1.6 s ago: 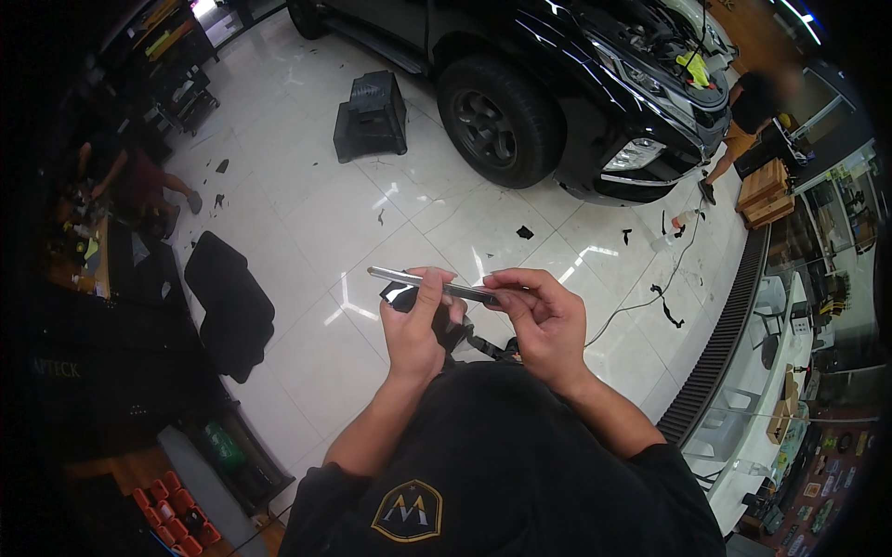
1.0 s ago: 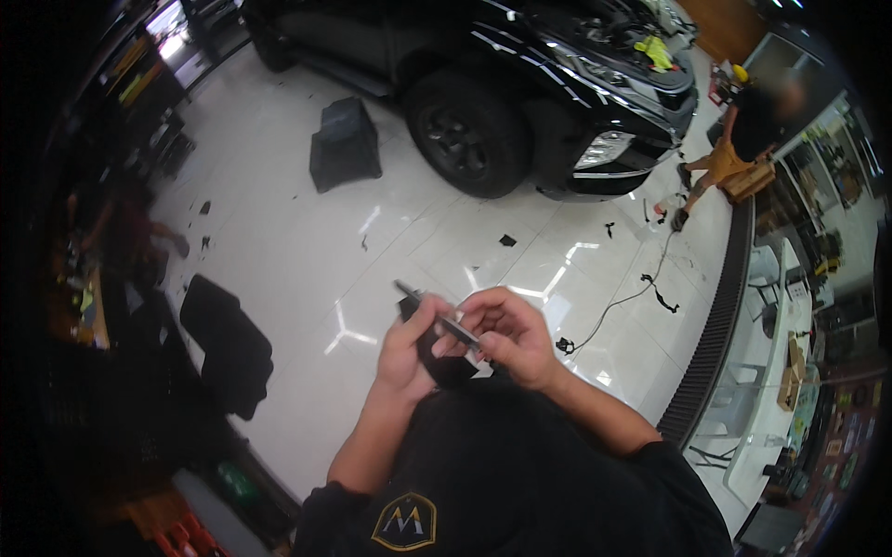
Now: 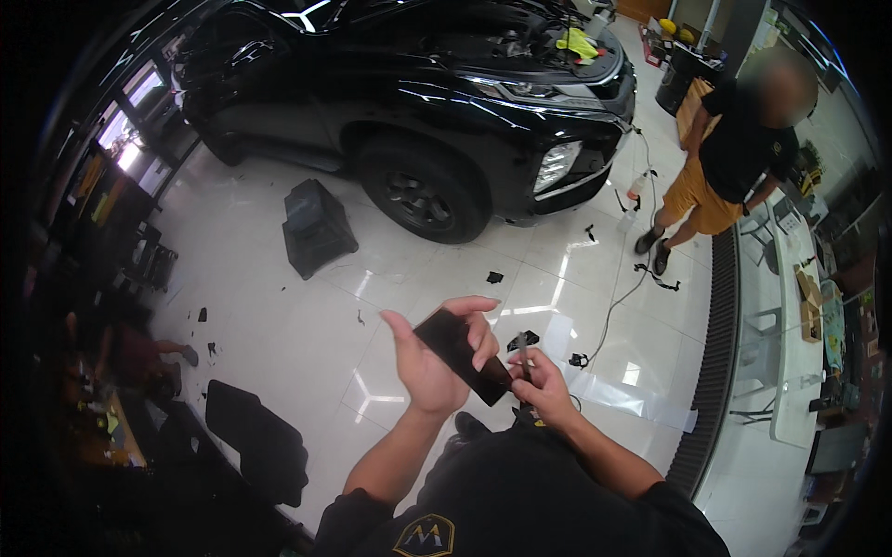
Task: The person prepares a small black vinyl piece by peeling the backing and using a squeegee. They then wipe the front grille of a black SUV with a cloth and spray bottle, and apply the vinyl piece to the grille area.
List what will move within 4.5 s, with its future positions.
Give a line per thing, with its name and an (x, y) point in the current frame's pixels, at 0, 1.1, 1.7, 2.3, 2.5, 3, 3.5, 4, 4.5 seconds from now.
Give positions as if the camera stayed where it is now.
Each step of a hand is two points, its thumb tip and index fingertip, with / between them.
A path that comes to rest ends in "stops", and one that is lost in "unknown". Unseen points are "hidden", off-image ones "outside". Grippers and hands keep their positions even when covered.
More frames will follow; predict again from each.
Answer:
black vinyl strip: (464, 358) (638, 483) (665, 483) (623, 469) (607, 464) (567, 457) (555, 463) (567, 448) (615, 453)
slim metal utility knife: (524, 359) (643, 460) (666, 464) (636, 443) (623, 441) (594, 436) (586, 438) (595, 440) (628, 443)
left hand: (378, 311)/(488, 308) (663, 500)/(676, 454) (690, 519)/(707, 459) (638, 508)/(651, 439) (613, 508)/(633, 440) (551, 494)/(588, 429) (555, 496)/(564, 436) (580, 480)/(592, 428) (623, 478)/(646, 423)
right hand: (513, 384)/(512, 364) (631, 486)/(632, 477) (653, 487)/(654, 478) (620, 470)/(623, 460) (607, 466)/(609, 455) (576, 463)/(580, 452) (567, 462)/(571, 450) (577, 466)/(582, 457) (609, 469)/(614, 459)

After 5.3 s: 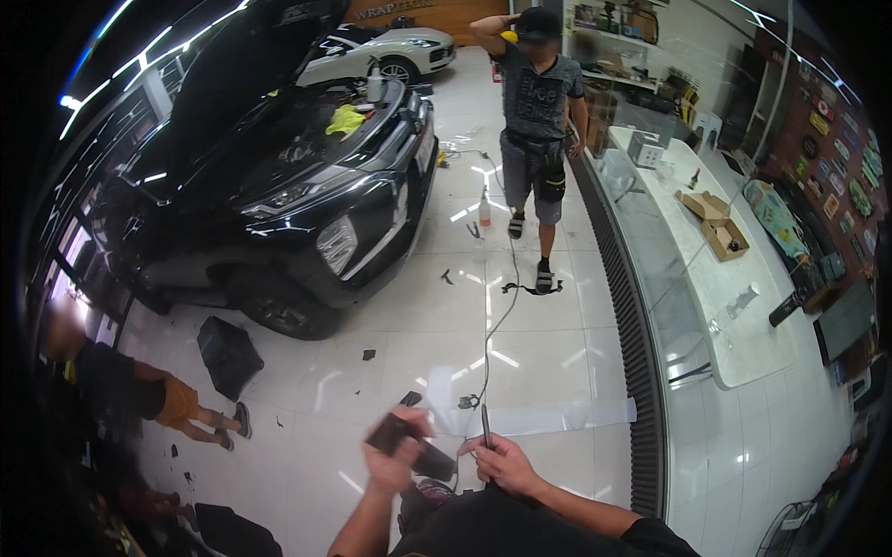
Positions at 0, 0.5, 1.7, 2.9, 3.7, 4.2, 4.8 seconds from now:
black vinyl strip: (415, 450) (535, 390) (601, 167) (501, 121) (475, 132) (452, 145) (424, 139)
slim metal utility knife: (486, 429) (610, 413) (629, 230) (522, 124) hidden hidden hidden
yellow microfiber cloth: (346, 120) (346, 120) (346, 120) (346, 120) (346, 120) (355, 99) (409, 118)
left hand: (411, 442)/(420, 414) (551, 404)/(562, 399) (610, 166)/(614, 169) (510, 117)/(509, 120) (468, 132)/(468, 136) (446, 145)/(447, 148) (424, 138)/(424, 141)
right hand: (478, 451)/(470, 452) (602, 420)/(596, 421) (632, 234)/(626, 237) (527, 127)/(524, 132) (374, 113)/(374, 117) (359, 81)/(358, 83) (395, 129)/(395, 128)

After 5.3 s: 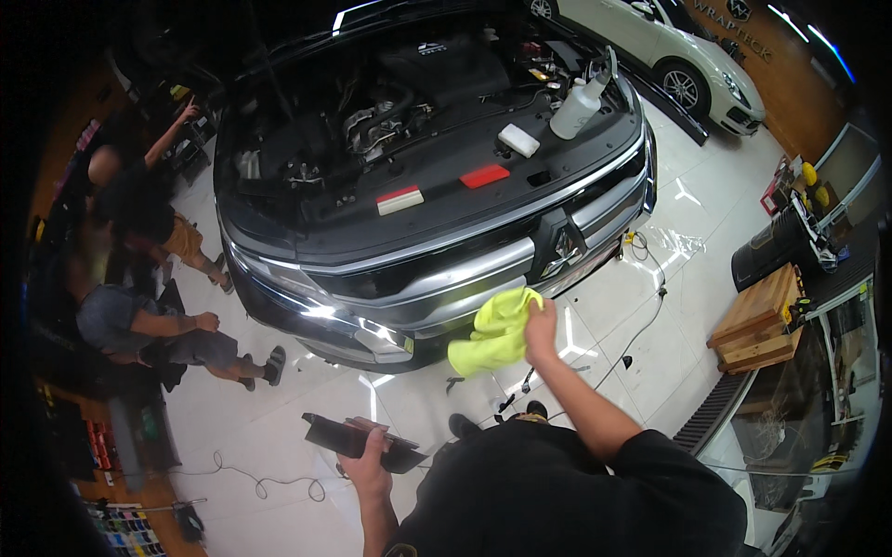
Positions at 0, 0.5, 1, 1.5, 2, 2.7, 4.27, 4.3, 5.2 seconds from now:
black vinyl strip: (360, 444) (343, 477) (347, 490) (390, 429) (466, 447) (457, 507) (456, 501) (458, 500) (464, 493)
slim metal utility knife: hidden hidden hidden (450, 424) (578, 382) hidden hidden hidden hidden
yellow microfiber cloth: (496, 331) (471, 82) (432, 150) (440, 150) stops
left hand: (378, 430)/(371, 434) (358, 461)/(347, 462) (364, 474)/(355, 477) (432, 425)/(430, 421) (496, 438)/(492, 435) (477, 495)/(478, 486) (460, 483)/(462, 481) stops
right hand: (524, 296)/(524, 294) outside (458, 152)/(460, 128) (463, 433)/(450, 420) (591, 391)/(587, 395) (617, 443)/(610, 434) (622, 548)/(615, 535) (624, 537)/(622, 522) (580, 252)/(571, 241)

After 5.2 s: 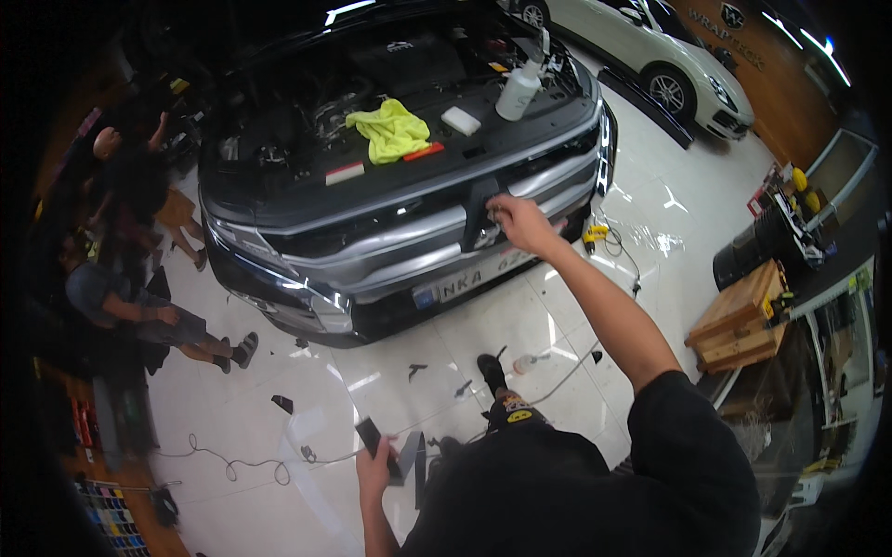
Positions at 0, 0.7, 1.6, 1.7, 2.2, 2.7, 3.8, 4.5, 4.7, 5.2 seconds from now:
black vinyl strip: (387, 457) (424, 440) (422, 452) (427, 450) (457, 414) (472, 407) (491, 388) (476, 435) (496, 448) (495, 438)
slim metal utility knife: hidden (471, 117) hidden hidden hidden hidden hidden hidden (445, 149) (445, 149)
yellow microfiber cloth: (389, 131) (389, 131) (389, 131) (389, 131) (389, 131) (389, 131) (389, 131) (389, 131) (389, 131) (375, 104)
grey-trigger spray bottle with orange liquid: (527, 363) (527, 363) (528, 363) (530, 369) (626, 291) (625, 176) (625, 228) (560, 322) hidden hidden
left hand: (382, 440)/(393, 446) (418, 463)/(429, 470) (417, 507)/(420, 517) (421, 499)/(425, 509) (467, 427)/(469, 442) (503, 400)/(506, 413) (510, 400)/(513, 410) (507, 485)/(510, 493) (520, 491)/(526, 497) (503, 484)/(515, 490)
right hand: (499, 213)/(491, 203) (488, 117)/(483, 110) (531, 371)/(533, 372) (533, 380)/(533, 382) (634, 251)/(642, 246) (634, 140)/(627, 128) (643, 211)/(655, 201) (572, 319)/(574, 316) (536, 279)/(531, 276) (400, 85)/(400, 89)

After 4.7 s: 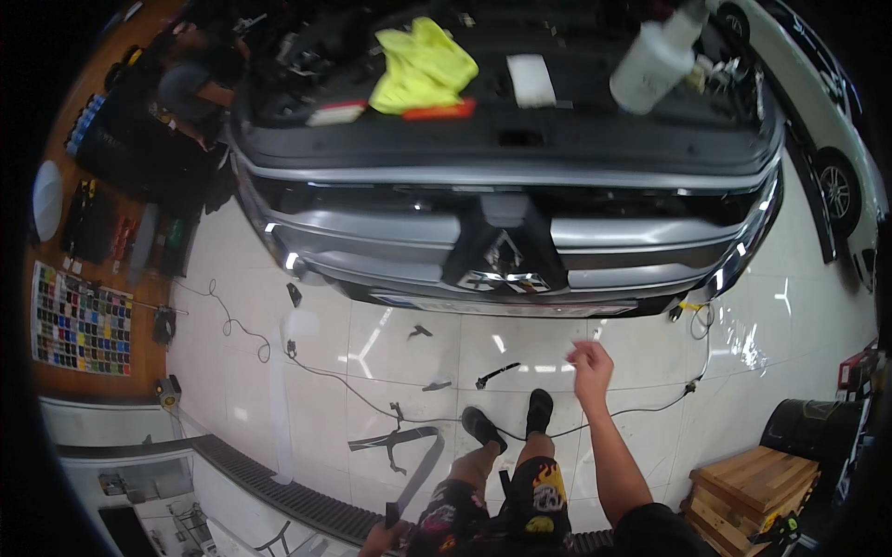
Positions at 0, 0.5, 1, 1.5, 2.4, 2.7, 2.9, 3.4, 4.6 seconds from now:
black vinyl strip: (424, 466) (428, 459) (400, 449) (456, 423) (410, 463) (404, 472) (416, 469) (425, 462) (416, 276)
yellow microfiber cloth: (422, 68) (454, 6) (776, 212) (781, 180) (563, 45) (473, 102) (473, 84) stops
black-trigger translucent spray bottle: (436, 386) (436, 386) (436, 386) (436, 386) (436, 386) (436, 386) (436, 386) (461, 385) (740, 360)
left hand: (403, 518)/(406, 525) (398, 500)/(405, 512) (422, 446)/(419, 462) (437, 451)/(432, 471) (401, 488)/(407, 497) (408, 521)/(412, 525) (422, 530)/(425, 532) (424, 525)/(433, 533) (420, 221)/(431, 250)
right hand: (586, 353)/(584, 345) outside (800, 197)/(798, 191) (784, 149)/(776, 159) outside (479, 132)/(487, 123) (450, 390)/(449, 391) (458, 391)/(465, 392) (779, 265)/(789, 239)

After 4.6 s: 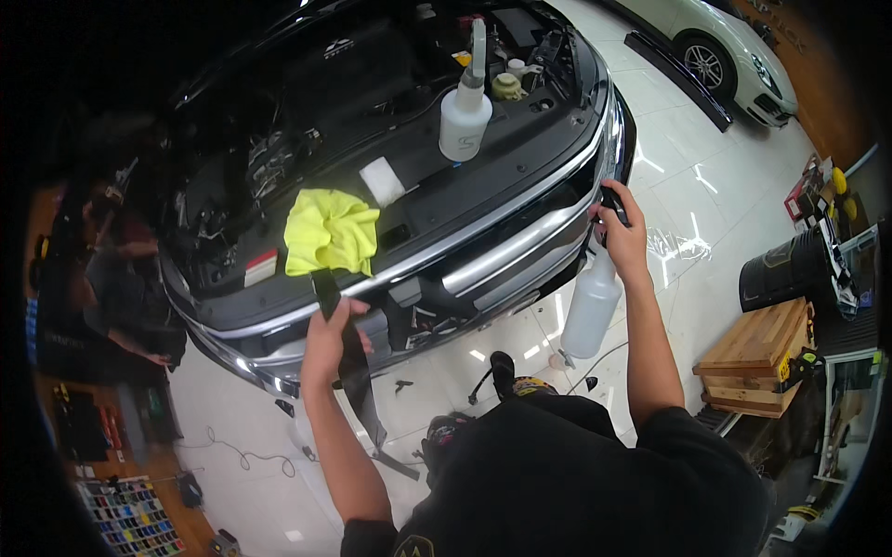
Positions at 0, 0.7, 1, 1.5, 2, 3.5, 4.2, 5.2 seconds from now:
black vinyl strip: (354, 369) (296, 305) (372, 405) (393, 406) (394, 402) (399, 460) (398, 468) (455, 437)
black-trigger translucent spray bottle: (594, 290) (587, 248) (587, 259) (567, 292) (540, 321) (273, 395) (332, 433) (625, 262)
left hand: (337, 338)/(353, 348) (308, 302)/(328, 305) (367, 414)/(379, 424) (377, 450)/(388, 447) (385, 435)/(391, 441) (399, 506)/(407, 508) (394, 500)/(400, 504) (433, 475)/(436, 482)
right hand: (589, 206)/(588, 182) (609, 162)/(605, 147) (601, 169)/(595, 152) (569, 200)/(559, 179) (541, 233)/(533, 207) (210, 371)/(199, 359) (283, 394)/(262, 376) (609, 184)/(600, 165)

